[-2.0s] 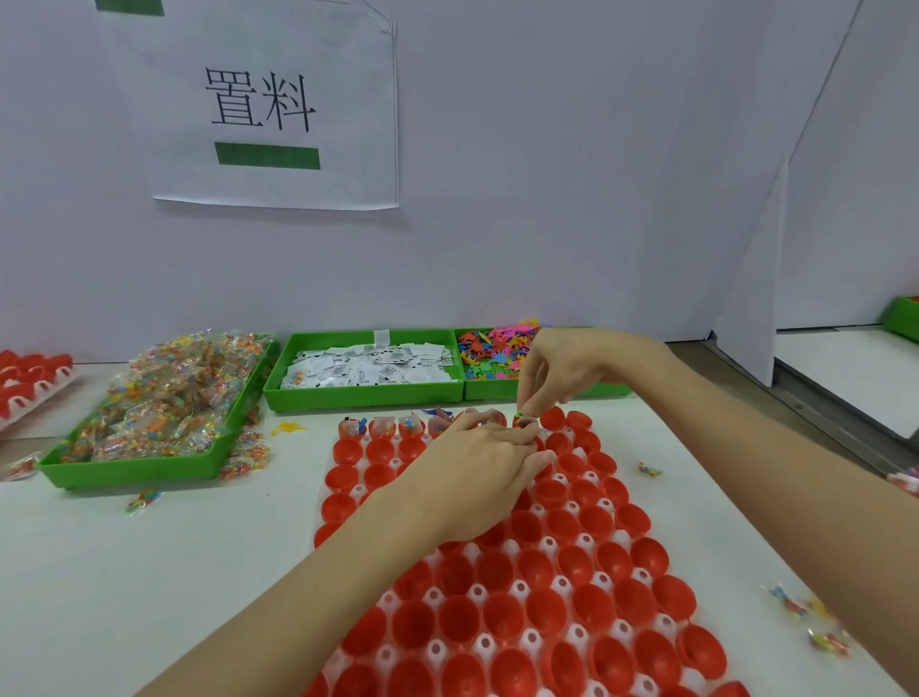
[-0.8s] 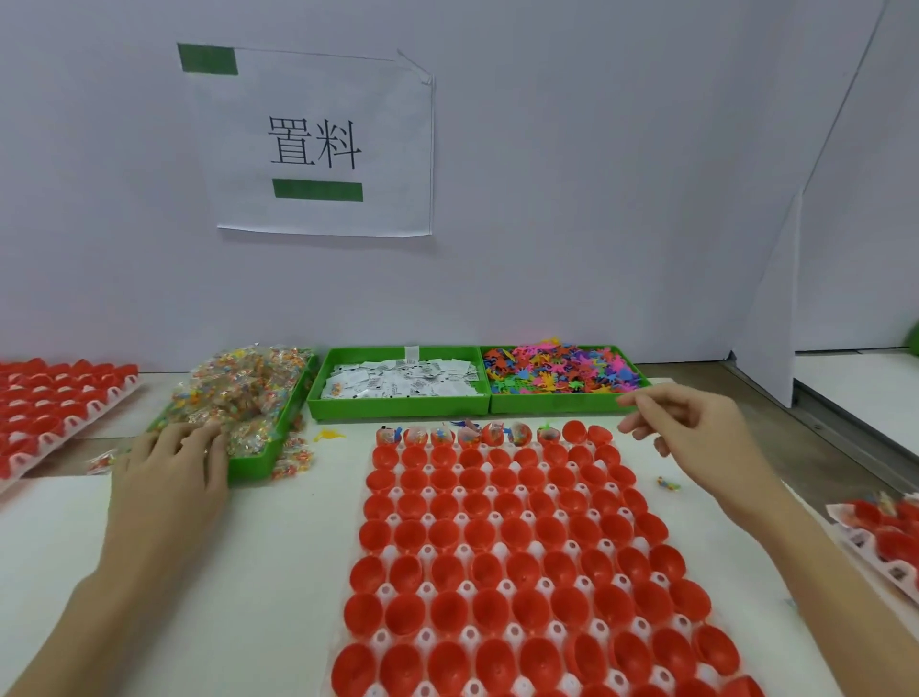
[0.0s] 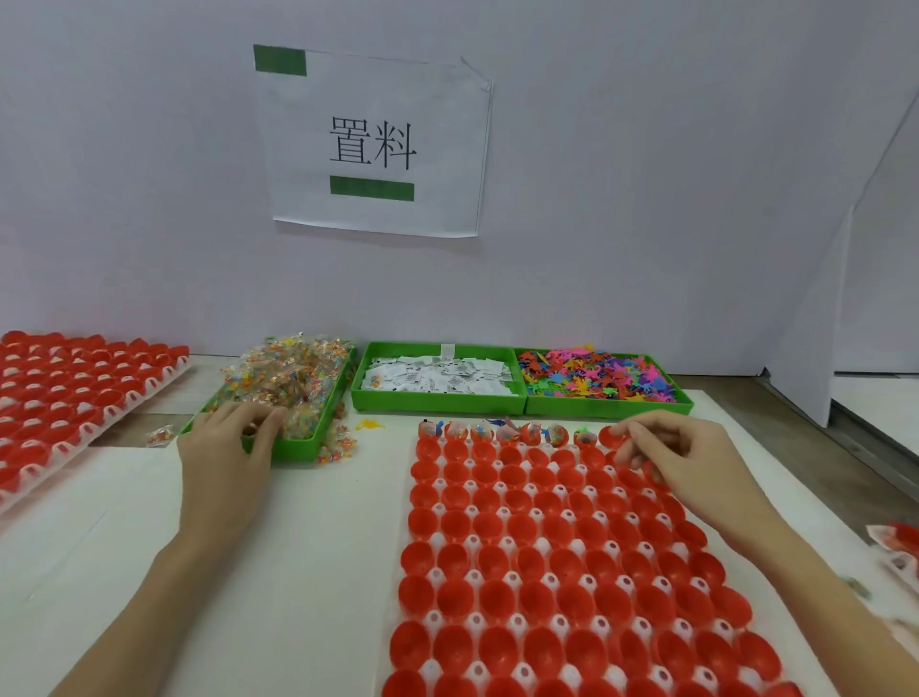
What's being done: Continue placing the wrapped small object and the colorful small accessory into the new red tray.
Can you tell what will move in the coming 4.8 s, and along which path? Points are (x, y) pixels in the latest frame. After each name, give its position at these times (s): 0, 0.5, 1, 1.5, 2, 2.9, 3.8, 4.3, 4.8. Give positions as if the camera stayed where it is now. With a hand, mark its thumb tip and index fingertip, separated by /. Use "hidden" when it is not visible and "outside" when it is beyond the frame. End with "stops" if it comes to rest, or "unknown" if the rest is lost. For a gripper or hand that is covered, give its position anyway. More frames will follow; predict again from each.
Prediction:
clear packet of colorful candy: hidden hidden hidden hidden (361, 427) (367, 448) (457, 453) (498, 498) (490, 482)
small white paper slip: hidden hidden hidden (458, 372) (500, 377) (488, 349) (472, 432) (501, 514) (494, 496)
left hand: (273, 420)/(275, 427) (262, 405)/(251, 410) (289, 413)/(309, 385) (297, 411)/(317, 391) (354, 412)/(362, 413) (361, 433)/(370, 438) (448, 456)/(441, 453) (483, 494)/(493, 478) (477, 502)/(474, 480)
right hand: (632, 427)/(613, 435) (478, 364)/(465, 368) (446, 384)/(447, 389) (459, 372)/(465, 375) (500, 374)/(500, 374) (493, 342)/(490, 344) (475, 442)/(474, 437) (509, 497)/(500, 504) (532, 470)/(513, 481)

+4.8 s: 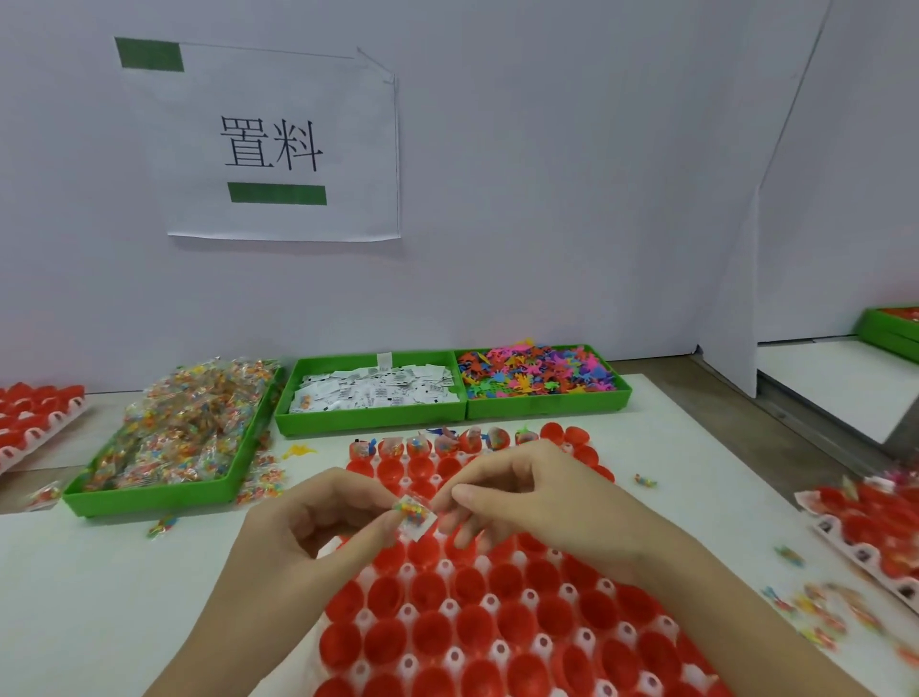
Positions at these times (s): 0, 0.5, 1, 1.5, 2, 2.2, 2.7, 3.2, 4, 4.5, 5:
clear packet of colorful candy: (411, 509) (390, 496) (388, 495) (389, 498) (432, 516) (428, 521) (426, 523) (502, 469) (543, 426) (549, 429) (550, 437)
small white paper slip: (416, 523) (393, 510) (391, 508) (391, 508) (437, 527) (428, 535) (420, 533) (500, 483) (543, 430) (549, 433) hidden
small orange-red plastic toy: hidden hidden hidden (550, 352) (449, 470) (420, 498) (432, 520) (502, 461) hidden hidden (548, 434)
left hand: (396, 533)/(394, 509) (379, 517)/(385, 490) (374, 518)/(381, 491) (375, 516)/(382, 491) (421, 533)/(417, 513) (422, 536)/(414, 521) (413, 536)/(413, 514) (492, 472)/(496, 455) (591, 472)/(564, 449) (600, 467)/(558, 455) (601, 469)/(563, 464)
right hand: (459, 487)/(440, 502) (579, 355)/(562, 354) (559, 365)/(554, 359) (560, 355)/(552, 352) (465, 469)/(447, 449) (437, 507)/(417, 490) (437, 508)/(425, 508) (506, 476)/(493, 457) (549, 424)/(548, 419) (550, 426)/(546, 421) (561, 436)/(556, 429)

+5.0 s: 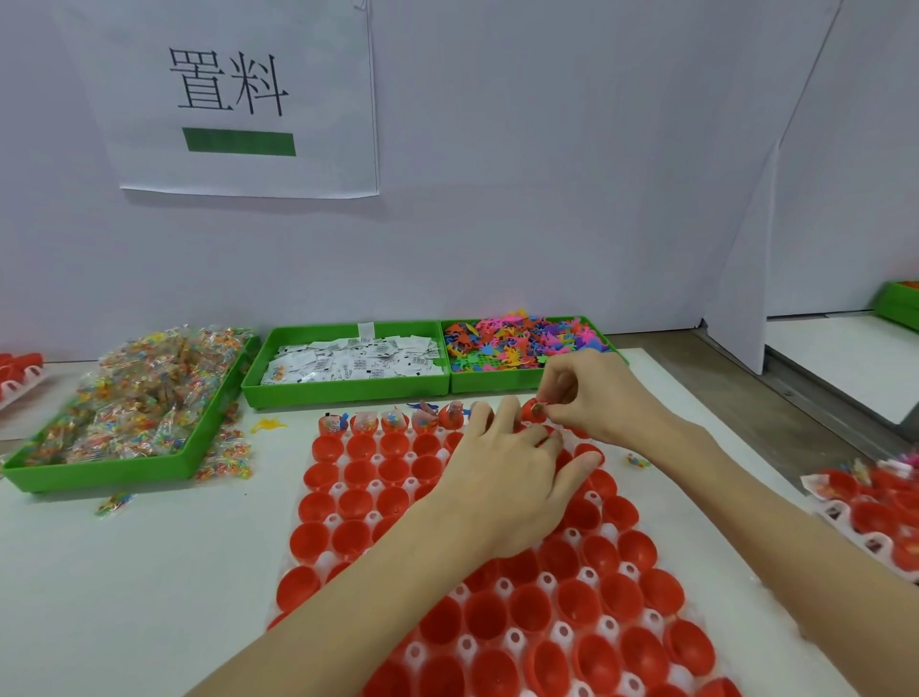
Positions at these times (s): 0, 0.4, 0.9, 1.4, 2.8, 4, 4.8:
clear packet of colorful candy: hidden hidden hidden hidden hidden (188, 427) (294, 440)
small white paper slip: hidden hidden hidden hidden hidden (401, 349) (362, 406)
left hand: (588, 448)/(549, 442) (577, 441)/(550, 440) (572, 443)/(555, 439) (578, 454)/(552, 446) (144, 450)/(140, 435) (173, 445)/(182, 418) (279, 453)/(272, 439)
right hand: (549, 412)/(543, 405) (545, 411)/(536, 405) (530, 408)/(517, 392) (531, 411)/(512, 401) (436, 350)/(406, 344) (398, 347)/(404, 352) (365, 405)/(361, 406)

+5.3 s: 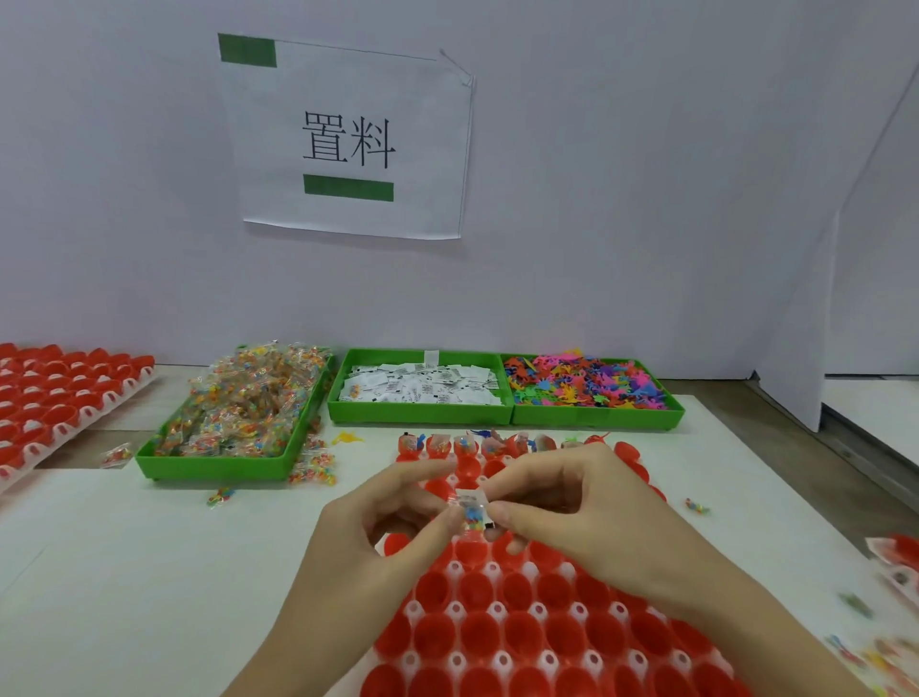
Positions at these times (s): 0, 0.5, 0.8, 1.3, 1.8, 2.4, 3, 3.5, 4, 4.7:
clear packet of colorful candy: (472, 514) (451, 494) (433, 488) (423, 481) (427, 490) (425, 493) (445, 510) (472, 524) (626, 417) (624, 450)
small white paper slip: (471, 503) (442, 486) (425, 476) (414, 472) (419, 478) (418, 481) (440, 493) (470, 507) (621, 420) (617, 448)
small yellow plastic toy: hidden hidden hidden hidden hidden (581, 386) (457, 510) (476, 519) (630, 410) (624, 447)
left hand: (460, 516)/(465, 478) (443, 507)/(442, 495) (424, 497)/(420, 484) (414, 491)/(410, 480) (416, 494)/(413, 485) (417, 497)/(413, 488) (441, 506)/(435, 497) (462, 522)/(464, 508) (599, 519)/(588, 504) (655, 497)/(624, 482)
right hand: (492, 503)/(475, 497) (536, 404)/(522, 411) (582, 370)/(565, 373) (563, 371)/(561, 357) (568, 359)/(569, 360) (589, 383)/(582, 381) (465, 502)/(461, 491) (480, 518)/(471, 493) (629, 409)/(628, 404) (627, 448)/(628, 443)

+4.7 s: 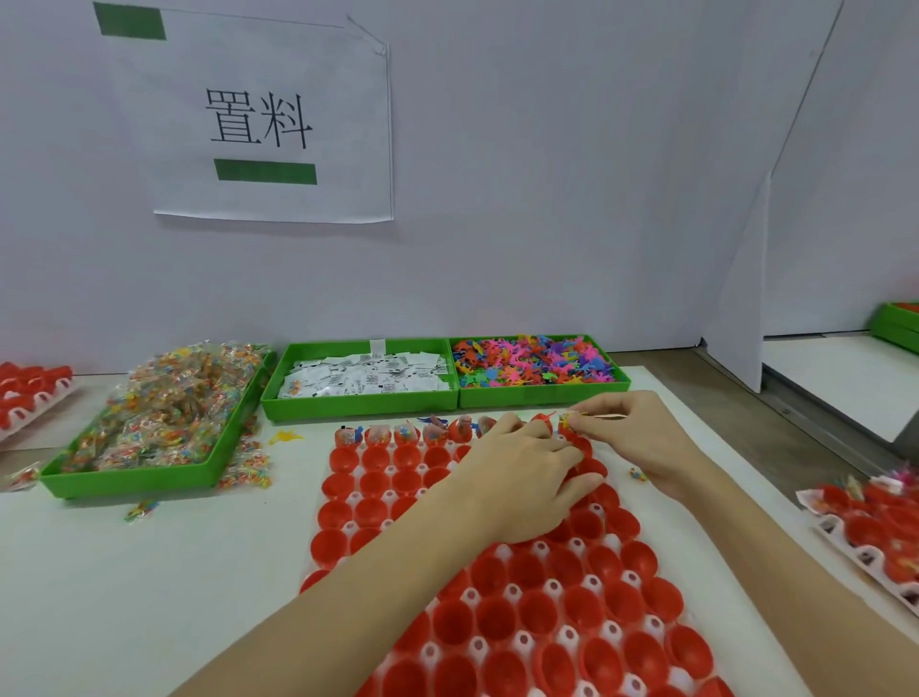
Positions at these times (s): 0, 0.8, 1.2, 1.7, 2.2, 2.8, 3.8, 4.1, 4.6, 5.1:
clear packet of colorful candy: hidden hidden hidden hidden hidden (189, 436) (363, 476) (379, 487) (365, 480) (347, 470)
small white paper slip: hidden hidden hidden hidden hidden hidden (375, 461) (373, 472) (353, 480) (336, 464)
left hand: (592, 470)/(567, 458) (594, 467)/(578, 440) (290, 417)/(301, 402) (191, 442)/(191, 444) (186, 434)/(186, 429) (196, 440)/(193, 432) (360, 483)/(359, 447) (371, 498)/(372, 467) (358, 489)/(352, 483) (339, 479)/(339, 455)
right hand: (570, 423)/(571, 418) (572, 404)/(560, 399) (588, 397)/(572, 393) (562, 393)/(545, 391) (370, 359)/(356, 359) (388, 371)/(379, 381) (377, 455)/(369, 454) (376, 462)/(370, 464) (445, 373)/(451, 342) (467, 362)/(464, 361)

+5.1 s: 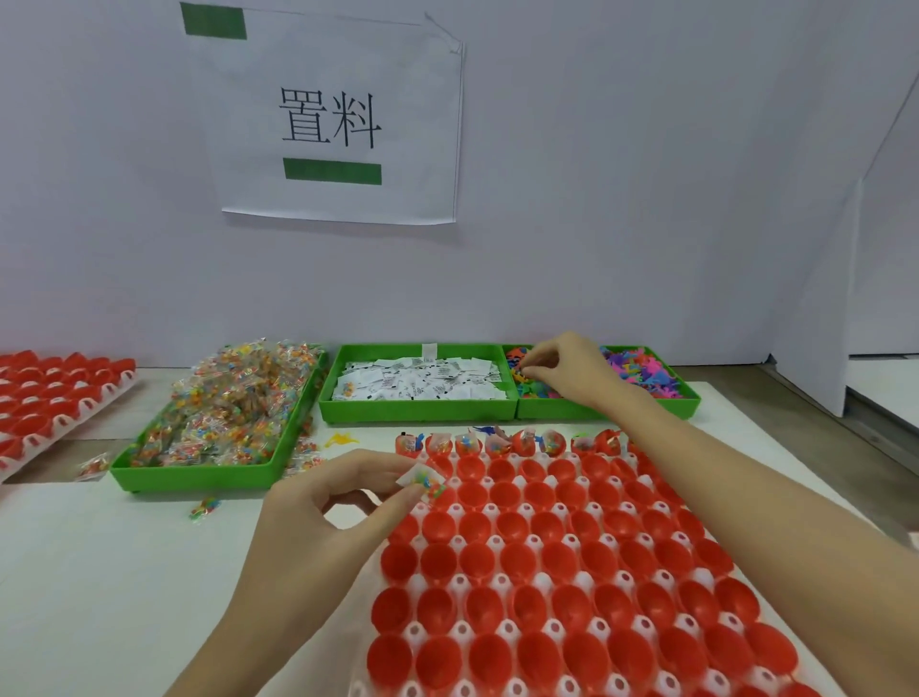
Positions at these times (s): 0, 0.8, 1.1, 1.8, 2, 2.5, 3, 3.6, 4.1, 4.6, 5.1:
clear packet of colorful candy: (428, 484) (388, 470) (391, 470) (401, 475) (410, 485) (406, 476) (403, 468) (396, 494) stops
small white paper slip: (416, 477) (380, 466) (383, 466) (391, 468) (402, 480) (403, 467) (404, 455) hidden hidden hidden hidden
small yellow plastic toy: hidden hidden hidden (455, 424) (415, 450) hidden hidden (396, 489) (392, 486) (388, 484) (391, 493)
left hand: (419, 493)/(420, 468) (378, 478)/(382, 465) (378, 479)/(382, 465) (398, 481)/(395, 459) (399, 491)/(395, 479) (380, 462)/(364, 452) (384, 467)/(379, 488) (407, 530)/(372, 564) (406, 528)/(378, 557) stops
right hand: (526, 371)/(522, 369) (525, 376)/(519, 365) (519, 369)/(531, 367) (452, 413)/(446, 406) (421, 458)/(415, 452) (372, 452)/(368, 458) (401, 458)/(403, 446) (398, 495)/(396, 485) (394, 492)/(390, 484) (384, 497)/(394, 485) (397, 489)/(397, 489)

